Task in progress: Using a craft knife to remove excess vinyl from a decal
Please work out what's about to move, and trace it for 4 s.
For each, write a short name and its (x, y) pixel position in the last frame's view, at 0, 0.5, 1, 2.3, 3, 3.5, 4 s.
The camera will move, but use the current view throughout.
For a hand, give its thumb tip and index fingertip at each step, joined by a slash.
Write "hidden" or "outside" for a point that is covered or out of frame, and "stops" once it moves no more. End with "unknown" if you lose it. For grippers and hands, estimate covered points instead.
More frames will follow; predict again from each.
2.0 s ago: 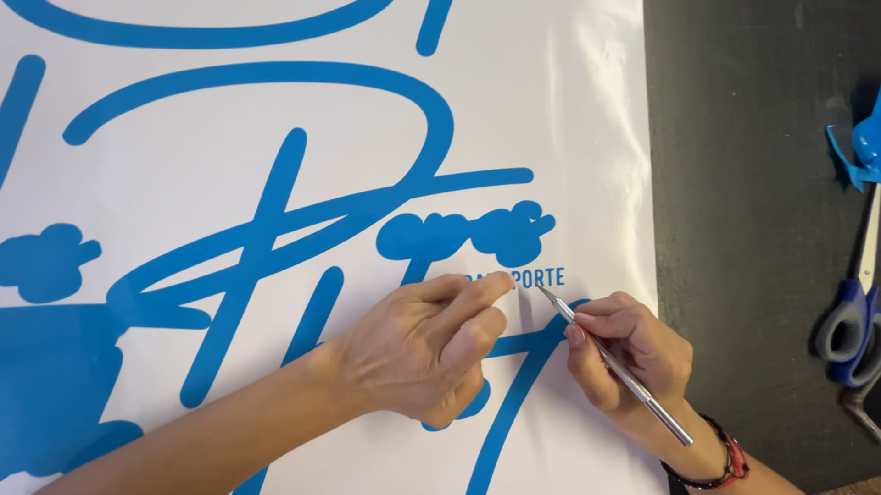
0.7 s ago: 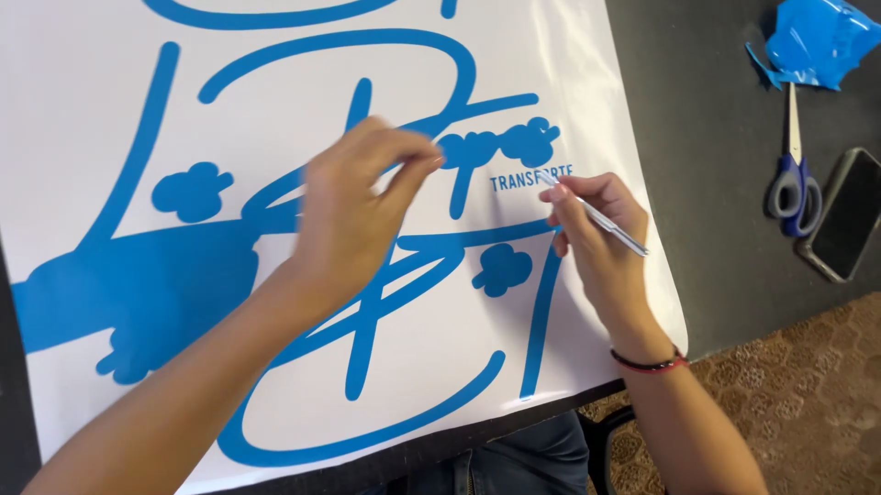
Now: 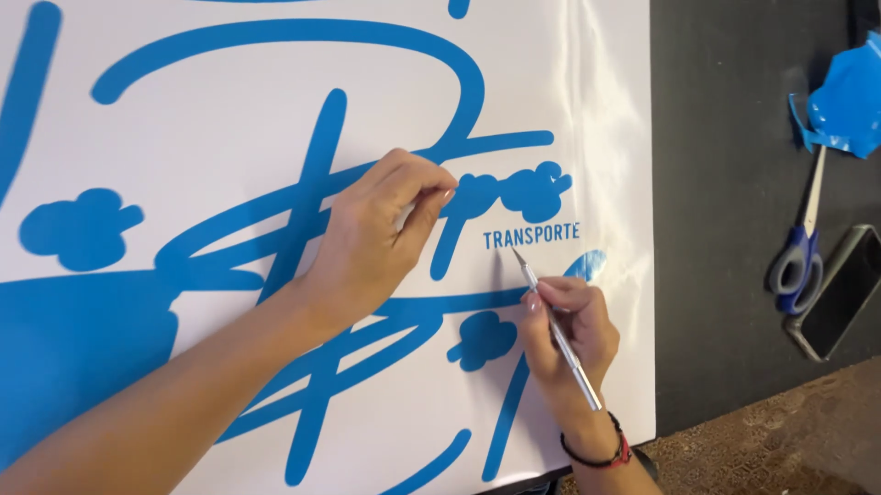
silver craft knife: (559, 333) (540, 335) (537, 339) (595, 211) (598, 216) (590, 213) (588, 215)
left hand: (448, 194)/(452, 189) (448, 199)/(454, 189) (444, 197)/(449, 177) (494, 319)/(492, 303) (480, 296)/(492, 290) (459, 252)/(462, 249) (457, 251)/(463, 247)
right hand: (535, 298)/(543, 301) (514, 305)/(527, 309) (518, 302)/(528, 307) (561, 203)/(545, 218) stops

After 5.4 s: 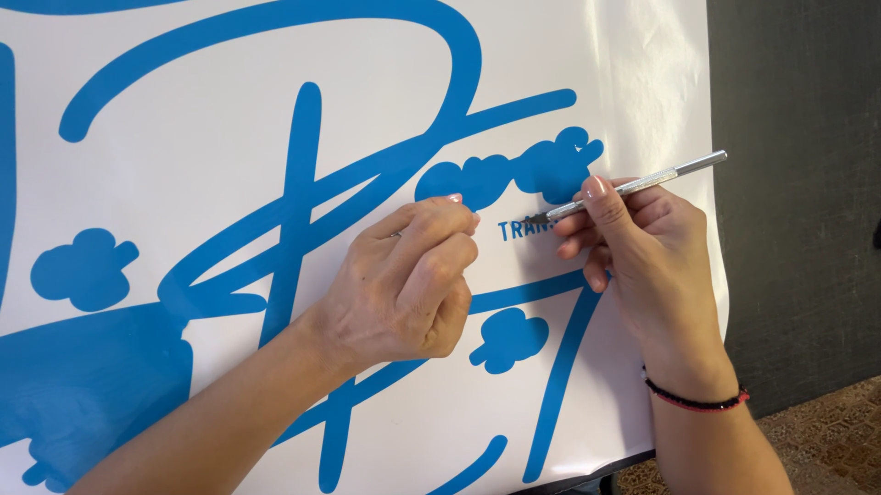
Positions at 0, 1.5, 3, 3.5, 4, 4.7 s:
silver craft knife: (626, 188) (641, 208) (638, 191) (629, 206) (585, 246) (617, 218)
left hand: (466, 253)/(476, 259) (473, 224)/(474, 216) (490, 241)/(479, 233) (505, 261)/(499, 231) (470, 225)/(482, 227) (472, 219)/(461, 228)
right hand: (593, 180)/(575, 198) (611, 203)/(588, 211) (607, 186)/(585, 198) (601, 205)/(576, 212) (562, 246)/(545, 237) (610, 213)/(582, 216)

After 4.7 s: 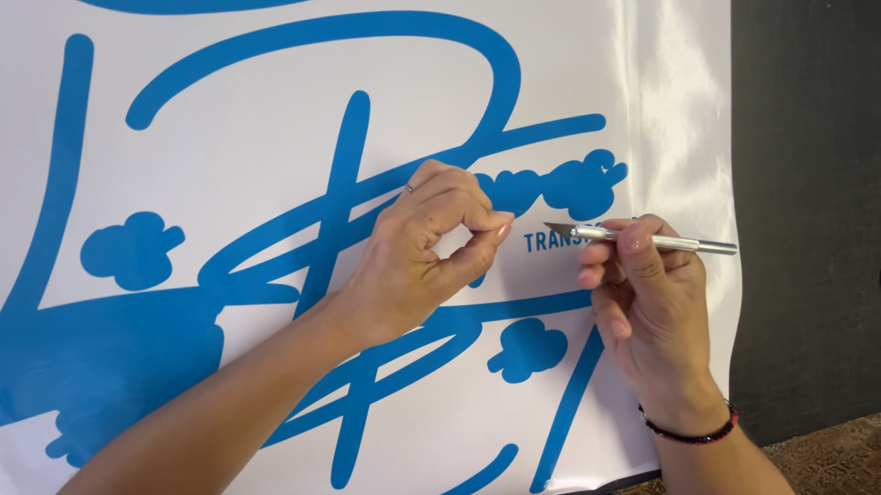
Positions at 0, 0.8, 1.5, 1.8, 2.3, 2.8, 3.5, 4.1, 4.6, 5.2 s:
silver craft knife: (641, 239) (630, 267) (644, 264) (687, 217) (658, 221) (626, 241) (630, 252) (653, 222) (653, 221) (636, 255)
left hand: (507, 230)/(496, 238) (505, 241)/(515, 247) (497, 229)/(511, 233) (488, 211)/(485, 207) (478, 212)/(489, 200) (525, 262)/(531, 249) (516, 256)/(518, 257) (508, 302)/(474, 308) (531, 334)/(514, 292) (517, 259)/(519, 262)
right hand: (636, 234)/(608, 235) (598, 262)/(583, 254) (612, 258)/(595, 253) (667, 206)/(639, 217) (632, 214)/(617, 229) (604, 244)/(588, 242) (595, 252)/(578, 249) (622, 212)/(604, 220) (623, 213)/(602, 219) (602, 256)/(585, 251)

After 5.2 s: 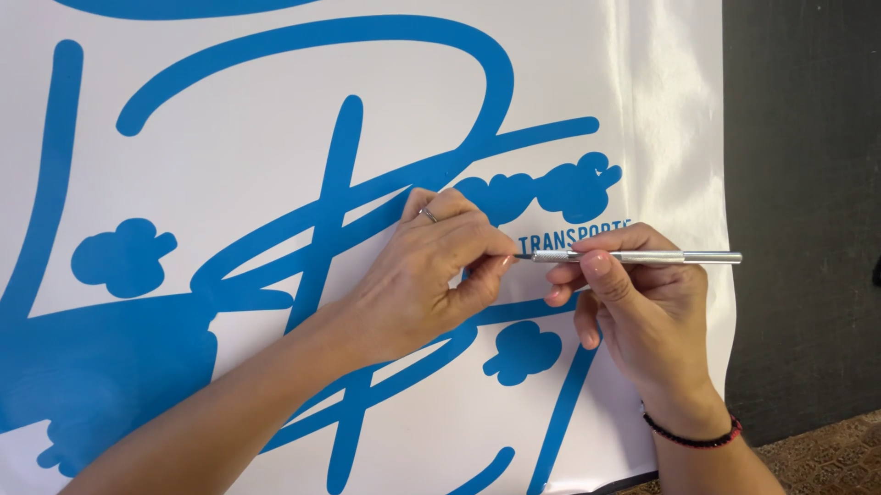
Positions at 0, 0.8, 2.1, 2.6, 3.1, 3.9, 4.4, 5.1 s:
silver craft knife: (629, 257) (597, 267) (613, 270) (604, 277) (599, 290) (622, 267) (620, 280) (629, 280)
left hand: (510, 261)/(512, 265) (495, 240)/(518, 240) (498, 241)/(512, 226) (504, 246)/(517, 241) (492, 237)/(501, 245) (485, 228)/(487, 237) (498, 244)/(514, 244) (500, 239)/(515, 237)
right hand: (595, 258)/(579, 253) (583, 266)/(572, 256) (611, 266)/(588, 267) (589, 274)/(578, 264) (573, 287)/(571, 271) (617, 254)/(589, 273) (589, 267)/(577, 269) (598, 263)/(585, 272)

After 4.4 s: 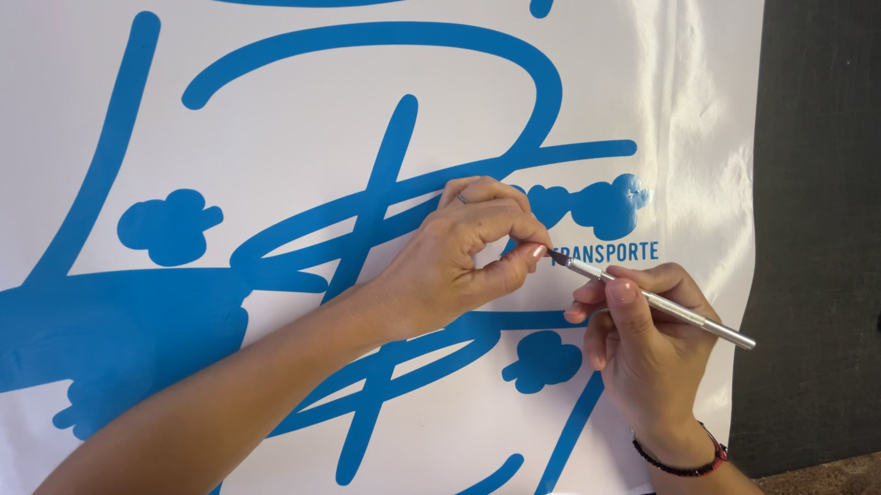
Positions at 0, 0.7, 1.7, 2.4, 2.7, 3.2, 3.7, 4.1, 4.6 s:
silver craft knife: (651, 298) (660, 299) (725, 250) (616, 364) (618, 359) (687, 264) (678, 247) stops
left hand: (538, 252)/(552, 254) (546, 247)/(555, 247) (544, 300)/(510, 326) (545, 320)/(544, 309) (544, 320)/(545, 308) (553, 332)/(563, 280) (553, 323)/(559, 280) (568, 303)/(579, 250) (554, 348)/(571, 311)
right hand: (622, 284)/(609, 285) (631, 280)/(617, 288) (693, 249)/(672, 241) (574, 331)/(599, 327) (578, 325)/(602, 328) (671, 258)/(639, 260) (645, 242)/(623, 245) (643, 244)/(621, 247) (651, 238)/(627, 250)

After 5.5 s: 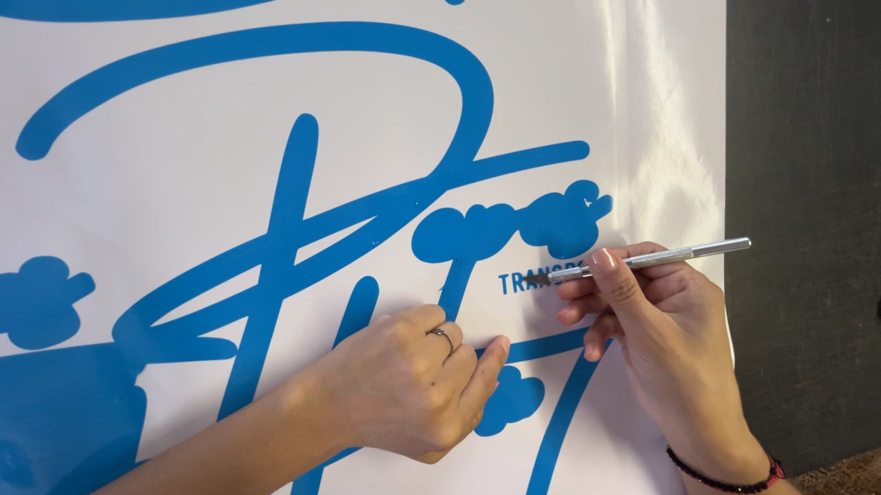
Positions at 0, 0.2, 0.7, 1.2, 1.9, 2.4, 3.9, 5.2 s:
silver craft knife: (639, 261) (639, 265) (639, 264) (638, 264) (773, 255) (773, 244) outside (696, 297)
white sheet with blue vinyl decal: (337, 254) (337, 254) (337, 254) (337, 254) (337, 254) (337, 254) (284, 266) (256, 322)
left hand: (500, 388)/(509, 345) (500, 387)/(508, 345) (502, 351)/(509, 302) (504, 331)/(525, 283) (500, 325)/(519, 277) (480, 287)/(496, 279) outside outside
right hand: (601, 254)/(580, 264) (601, 255)/(578, 266) (602, 257)/(577, 264) (603, 257)/(577, 262) (773, 234)/(759, 253) (760, 226)/(745, 243) outside (688, 256)/(693, 294)

